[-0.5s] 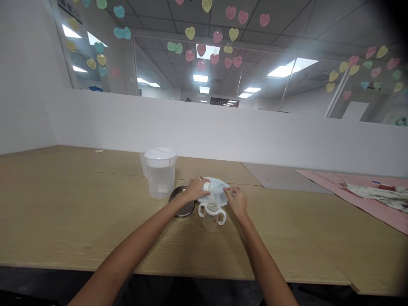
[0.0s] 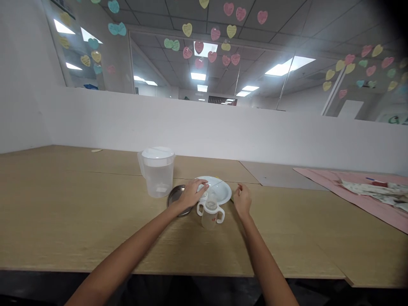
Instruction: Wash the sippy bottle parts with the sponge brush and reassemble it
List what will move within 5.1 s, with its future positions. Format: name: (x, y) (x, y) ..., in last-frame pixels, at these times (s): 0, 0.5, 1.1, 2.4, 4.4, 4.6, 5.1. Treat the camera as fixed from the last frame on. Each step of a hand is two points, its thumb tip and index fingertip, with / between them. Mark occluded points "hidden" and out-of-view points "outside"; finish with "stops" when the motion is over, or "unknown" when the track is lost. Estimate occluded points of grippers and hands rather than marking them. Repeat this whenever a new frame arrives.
clear pitcher with white lid: (158, 172) (158, 172) (159, 172) (185, 176) (156, 175) stops
yellow sponge brush with green handle: hidden hidden hidden hidden (228, 186) (233, 188) (230, 178)
left hand: (207, 188)/(208, 185) (217, 223)/(209, 201) (171, 167)/(143, 156) (191, 194)/(194, 174) (210, 178)/(208, 174) (209, 185)/(207, 188) (207, 179)/(207, 178)
right hand: (237, 189)/(236, 184) (234, 198)/(236, 199) (233, 198)/(234, 199) (232, 198)/(233, 200) (235, 198)/(235, 199) (238, 200)/(237, 198) (241, 192)/(238, 189)

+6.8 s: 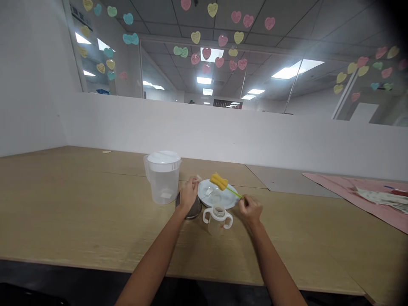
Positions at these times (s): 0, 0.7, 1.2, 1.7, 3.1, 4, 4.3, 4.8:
small white straw weight: (194, 183) (186, 196) (180, 205) stops
clear dome cap: (218, 199) (218, 199) (217, 198) (216, 198) (196, 180) (192, 191) (190, 194) (190, 194)
left hand: (198, 182)/(198, 181) (206, 186)/(207, 185) (220, 199)/(221, 197) (219, 199)/(220, 189) (198, 183)/(199, 176) (202, 188)/(206, 185) (212, 192)/(213, 194) (219, 198)/(216, 197)
right hand: (243, 200)/(242, 204) (246, 197)/(243, 192) (245, 197)/(242, 194) (245, 197)/(243, 194) (243, 191)/(246, 204) (242, 195)/(242, 198) (243, 195)/(241, 192) (243, 196)/(241, 193)

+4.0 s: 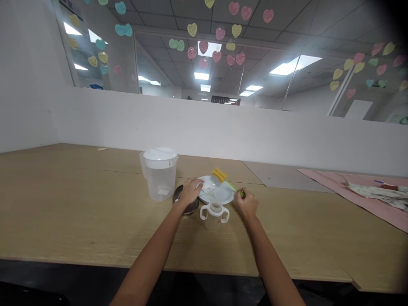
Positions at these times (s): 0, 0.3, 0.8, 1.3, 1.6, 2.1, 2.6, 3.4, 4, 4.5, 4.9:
clear silicone nipple: hidden hidden hidden hidden hidden hidden hidden (200, 183) (201, 184) (184, 184) hidden
left hand: (199, 185)/(203, 182) (209, 188)/(210, 191) (216, 194)/(213, 193) (214, 193)/(211, 193) (216, 196)/(214, 199) (215, 197)/(213, 200) (217, 196)/(214, 196) (208, 184)/(206, 180) (204, 184)/(205, 179) (188, 186)/(189, 183) (189, 197)/(193, 190)
right hand: (238, 191)/(238, 193) (239, 191)/(238, 188) (239, 191)/(237, 189) (240, 192)/(238, 189) (240, 192)/(238, 189) (240, 192)/(238, 189) (240, 192)/(238, 190) (242, 188)/(245, 199) (243, 191)/(246, 199) (246, 190)/(244, 197) (244, 188)/(243, 195)

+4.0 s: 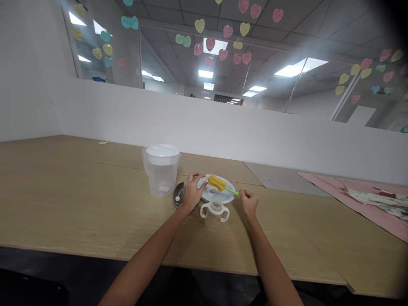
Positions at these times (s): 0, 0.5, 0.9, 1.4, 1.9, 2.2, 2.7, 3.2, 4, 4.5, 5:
white screw collar ring: (212, 190) (212, 190) (212, 190) (212, 190) (212, 190) (208, 196) (208, 195) (203, 181) stops
clear silicone nipple: (201, 182) (185, 182) hidden hidden hidden hidden hidden hidden hidden hidden hidden
left hand: (205, 182)/(206, 177) (188, 183)/(190, 181) (189, 194)/(193, 188) (191, 190)/(193, 185) (205, 192)/(208, 196) (203, 191)/(206, 195) (207, 195)/(206, 197) (202, 186)/(202, 185) (207, 191)/(202, 177) (205, 191)/(202, 179) (205, 188)/(203, 177)
right hand: (243, 191)/(245, 199) (246, 191)/(243, 197) (244, 188)/(242, 195) (240, 186)/(242, 190) (241, 185)/(241, 189) (236, 186)/(236, 190) (241, 185)/(239, 190) stops

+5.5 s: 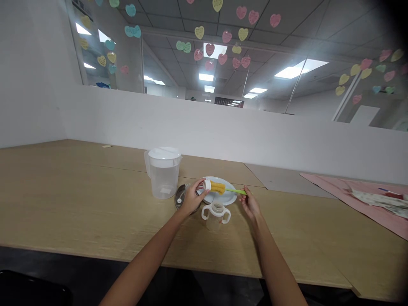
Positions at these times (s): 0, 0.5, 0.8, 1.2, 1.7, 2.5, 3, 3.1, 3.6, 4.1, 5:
clear sippy bottle with white handles: (215, 216) (215, 216) (215, 216) (215, 216) (215, 216) (227, 219) (207, 192) (204, 191) (198, 190) stops
white screw collar ring: (207, 185) (191, 190) (190, 193) (189, 197) (188, 202) stops
yellow sponge brush with green handle: (229, 190) (231, 186) (230, 187) (230, 187) (230, 188) (235, 186) (239, 181) (235, 184) (229, 187) (223, 193) (238, 195)
left hand: (208, 190)/(206, 180) (191, 191)/(192, 186) (195, 201)/(195, 195) (195, 200)/(193, 194) (211, 204)/(213, 197) (233, 225)/(231, 205) (214, 198)/(207, 184) (211, 194)/(206, 182) (206, 192)/(204, 181) (207, 196)/(211, 187) (207, 192)/(198, 181)
right hand: (244, 186)/(244, 192) (247, 186)/(247, 190) (246, 186)/(247, 191) (247, 186)/(246, 190) (246, 186)/(246, 190) (250, 187)/(250, 191) (252, 185)/(250, 188) (250, 185)/(247, 188) (241, 186)/(245, 192) (236, 187)/(236, 191) (241, 196)/(242, 197)

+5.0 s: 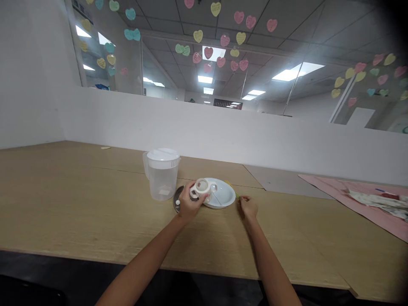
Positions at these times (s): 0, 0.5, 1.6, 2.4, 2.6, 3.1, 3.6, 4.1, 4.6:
clear sippy bottle with white handles: (199, 190) (218, 215) (199, 181) (199, 177) (208, 177) (208, 174) (210, 172) (211, 171) (207, 202)
yellow sponge brush with green handle: (237, 196) (234, 192) (235, 191) (223, 189) (223, 190) (224, 188) (241, 181) (239, 192) (238, 195)
left hand: (206, 193)/(197, 182) (220, 221)/(217, 201) (205, 184)/(199, 174) (206, 182)/(210, 175) (213, 187)/(220, 186) (213, 184)/(219, 187) unknown
right hand: (240, 197)/(240, 198) (237, 200)/(237, 202) (242, 202)/(242, 201) (229, 194)/(234, 204) (227, 194)/(230, 203) (230, 191)/(233, 201) (247, 189)/(247, 198) (245, 195)/(244, 202) (243, 196)/(243, 201)

